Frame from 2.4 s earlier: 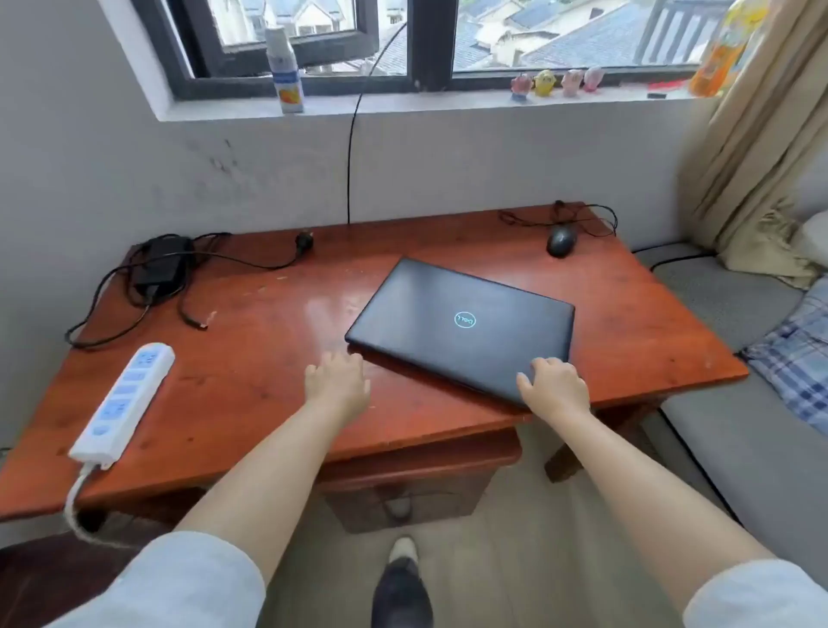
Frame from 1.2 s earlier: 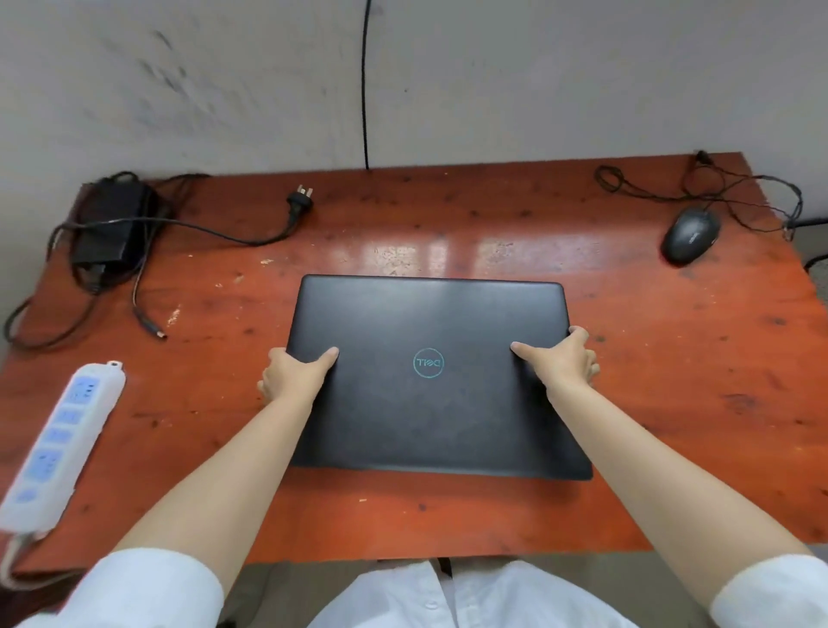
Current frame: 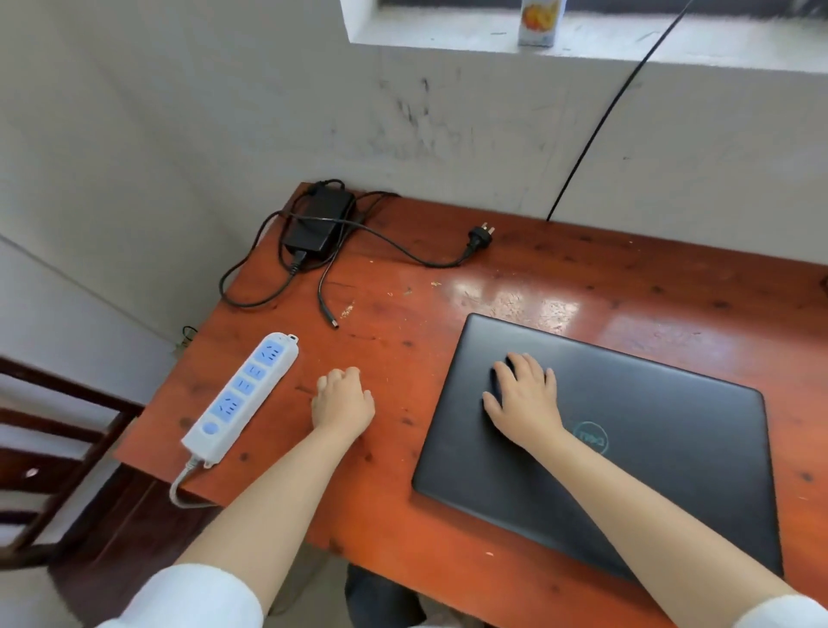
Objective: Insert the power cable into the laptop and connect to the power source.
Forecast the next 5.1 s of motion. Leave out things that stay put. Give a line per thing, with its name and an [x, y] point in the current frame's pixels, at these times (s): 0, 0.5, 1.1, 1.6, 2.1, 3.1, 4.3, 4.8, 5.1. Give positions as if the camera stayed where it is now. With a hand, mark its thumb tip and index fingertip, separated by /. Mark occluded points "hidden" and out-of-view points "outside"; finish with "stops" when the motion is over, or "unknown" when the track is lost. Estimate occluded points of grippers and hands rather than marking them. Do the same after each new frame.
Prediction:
black charging cable with barrel connector: [329, 315] [329, 315] [329, 315] [329, 317] [403, 283] [449, 331] stops
black power cord with three-pin plug: [479, 237] [479, 237] [398, 355] [393, 358] [393, 358] [393, 358] [394, 357] [370, 330] [264, 305]
left hand: [365, 384]/[351, 366] [297, 298]/[302, 283] [277, 266]/[283, 260] [311, 304]/[336, 290] [388, 282]/[390, 282] [437, 323]/[442, 323] [396, 361]/[389, 335] [355, 344]/[356, 327] [254, 307]/[258, 293]
right hand: [486, 389]/[494, 363] [434, 284]/[441, 270] [356, 361]/[356, 356] [468, 359]/[486, 343] [469, 362]/[483, 363] [481, 370]/[498, 364] [484, 382]/[504, 363] [465, 384]/[481, 365] [360, 401]/[371, 380]

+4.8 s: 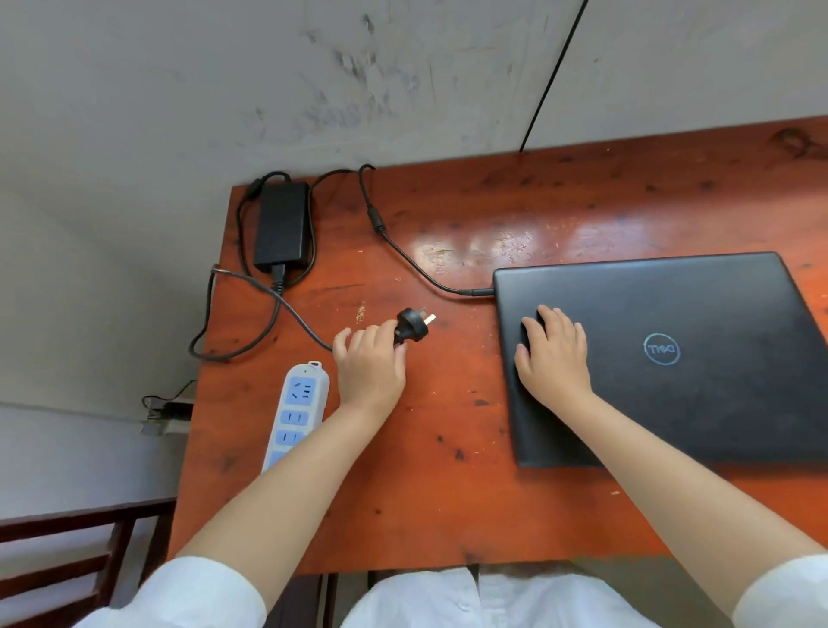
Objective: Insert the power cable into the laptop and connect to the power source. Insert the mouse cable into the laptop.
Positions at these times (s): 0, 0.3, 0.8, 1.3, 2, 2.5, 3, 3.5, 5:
black power cord with three-pin plug: [411, 325] [276, 348] [243, 404] [248, 393] [250, 402] [260, 404] [263, 403] [271, 403] [322, 471]
left hand: [397, 345]/[388, 327] [272, 349]/[267, 331] [244, 394]/[257, 375] [257, 373]/[272, 360] [273, 376]/[270, 370] [280, 379]/[287, 369] [289, 381]/[278, 372] [300, 383]/[287, 384] [823, 352]/[812, 300]
right hand: [523, 343]/[528, 319] [424, 403]/[423, 376] [391, 414]/[398, 385] [392, 417]/[400, 389] [394, 419]/[401, 394] [395, 421]/[402, 396] [395, 420]/[402, 395] [396, 421]/[402, 395] outside

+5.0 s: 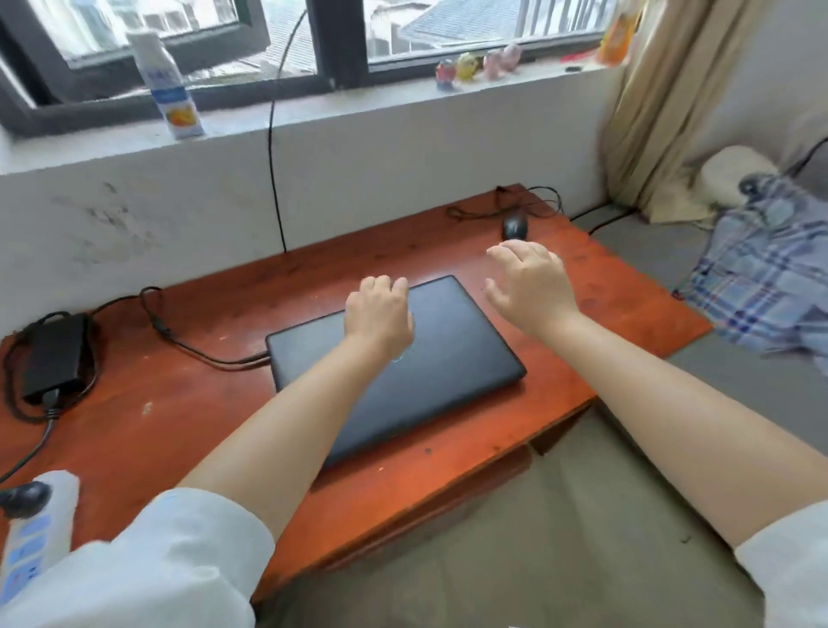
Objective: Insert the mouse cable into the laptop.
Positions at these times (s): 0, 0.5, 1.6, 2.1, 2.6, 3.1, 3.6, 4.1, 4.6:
black mouse cable with USB plug: [502, 190] [502, 190] [490, 199] [489, 245] [508, 280] [467, 297] stops
left hand: [404, 310]/[395, 286] [480, 191]/[461, 180] [480, 248]/[456, 238] [470, 270]/[445, 258] [464, 318]/[436, 306] [460, 319]/[433, 305] [459, 322]/[433, 306] [468, 312]/[433, 307] [473, 308]/[434, 307]
right hand: [491, 279]/[493, 249] [575, 175]/[579, 160] [499, 198]/[500, 200] [502, 234]/[502, 238] [523, 273]/[510, 268] [479, 288]/[477, 291] [476, 293]/[477, 296] [486, 302]/[491, 294] [480, 305]/[488, 296]

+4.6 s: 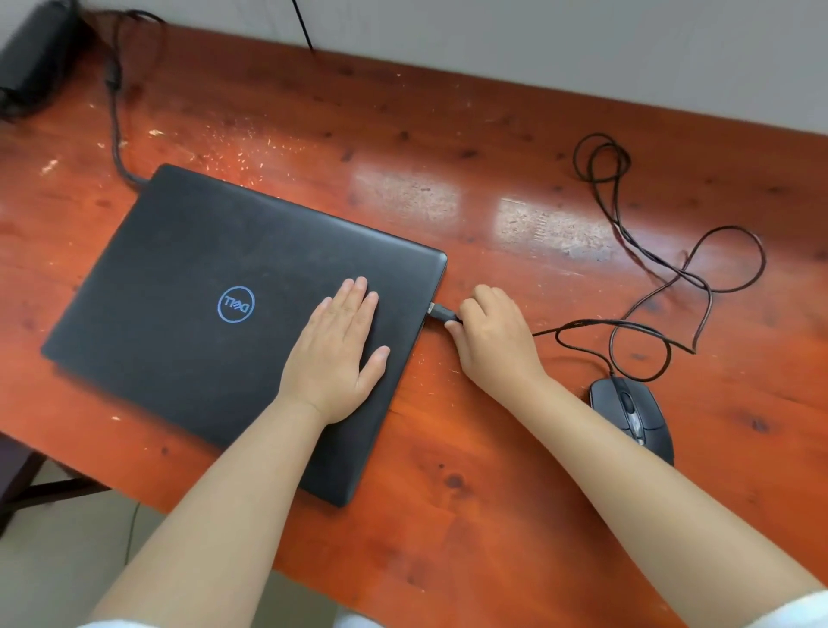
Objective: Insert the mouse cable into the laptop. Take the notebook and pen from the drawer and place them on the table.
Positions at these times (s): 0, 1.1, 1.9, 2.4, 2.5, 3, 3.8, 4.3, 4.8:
black wired mouse: [633, 421] [633, 421] [506, 427] [467, 460] [454, 473] [453, 497] stops
red-brown wooden drawer: hidden hidden hidden hidden hidden [123, 568] [265, 459] [254, 472] [234, 513]
left hand: [384, 345]/[369, 286] [386, 343]/[365, 288] [376, 341]/[366, 291] [325, 387]/[339, 337] [282, 407]/[296, 358] [44, 580]/[62, 530] [197, 432]/[159, 398] [182, 440]/[149, 409] [190, 495]/[164, 464]
right hand: [458, 337]/[470, 339] [454, 310]/[460, 309] [472, 447]/[478, 410] [420, 463]/[457, 425] [390, 503]/[424, 468] outside [322, 495]/[361, 500] [323, 523]/[355, 516] [264, 534]/[279, 539]

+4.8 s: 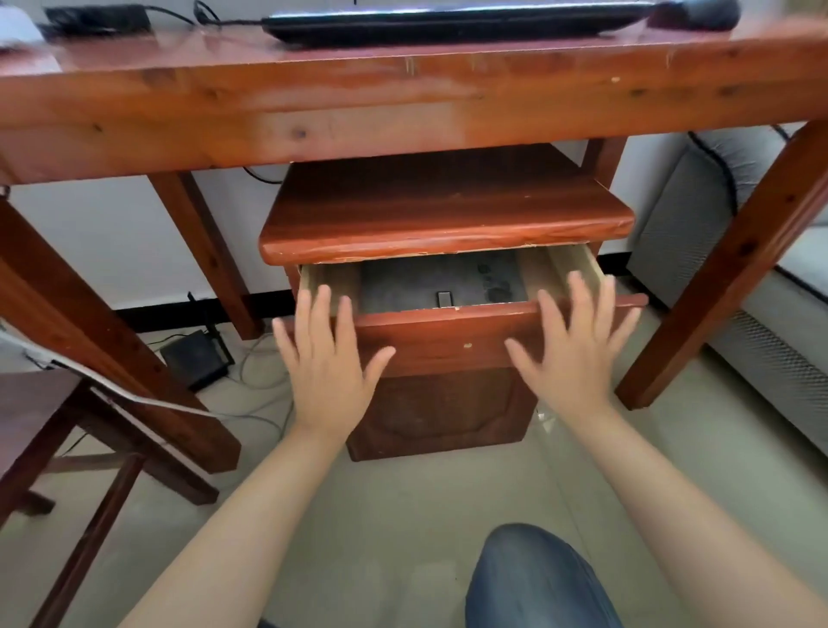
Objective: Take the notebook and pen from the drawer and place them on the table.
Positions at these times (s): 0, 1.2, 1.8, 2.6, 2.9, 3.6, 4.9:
red-brown wooden drawer: [463, 331] [460, 383] [460, 383] [460, 383] [460, 383] [460, 383] [452, 284]
gray notebook with clasp: [442, 285] [442, 285] [442, 285] [457, 304] [460, 382] [412, 252] [436, 146]
slim translucent pen: hidden [487, 373] [521, 278] [545, 282] [565, 310] [566, 211] [437, 312]
left hand: [387, 347]/[339, 306] [394, 341]/[387, 317] [396, 340]/[389, 313] [415, 362]/[371, 294] [383, 392]/[397, 355] [376, 256]/[394, 227] [397, 182]/[384, 166]
right hand: [515, 338]/[549, 295] [500, 360]/[495, 368] [535, 304]/[534, 314] [510, 300]/[517, 314] [530, 326]/[542, 350] [543, 218]/[542, 252] [439, 311]/[436, 266]

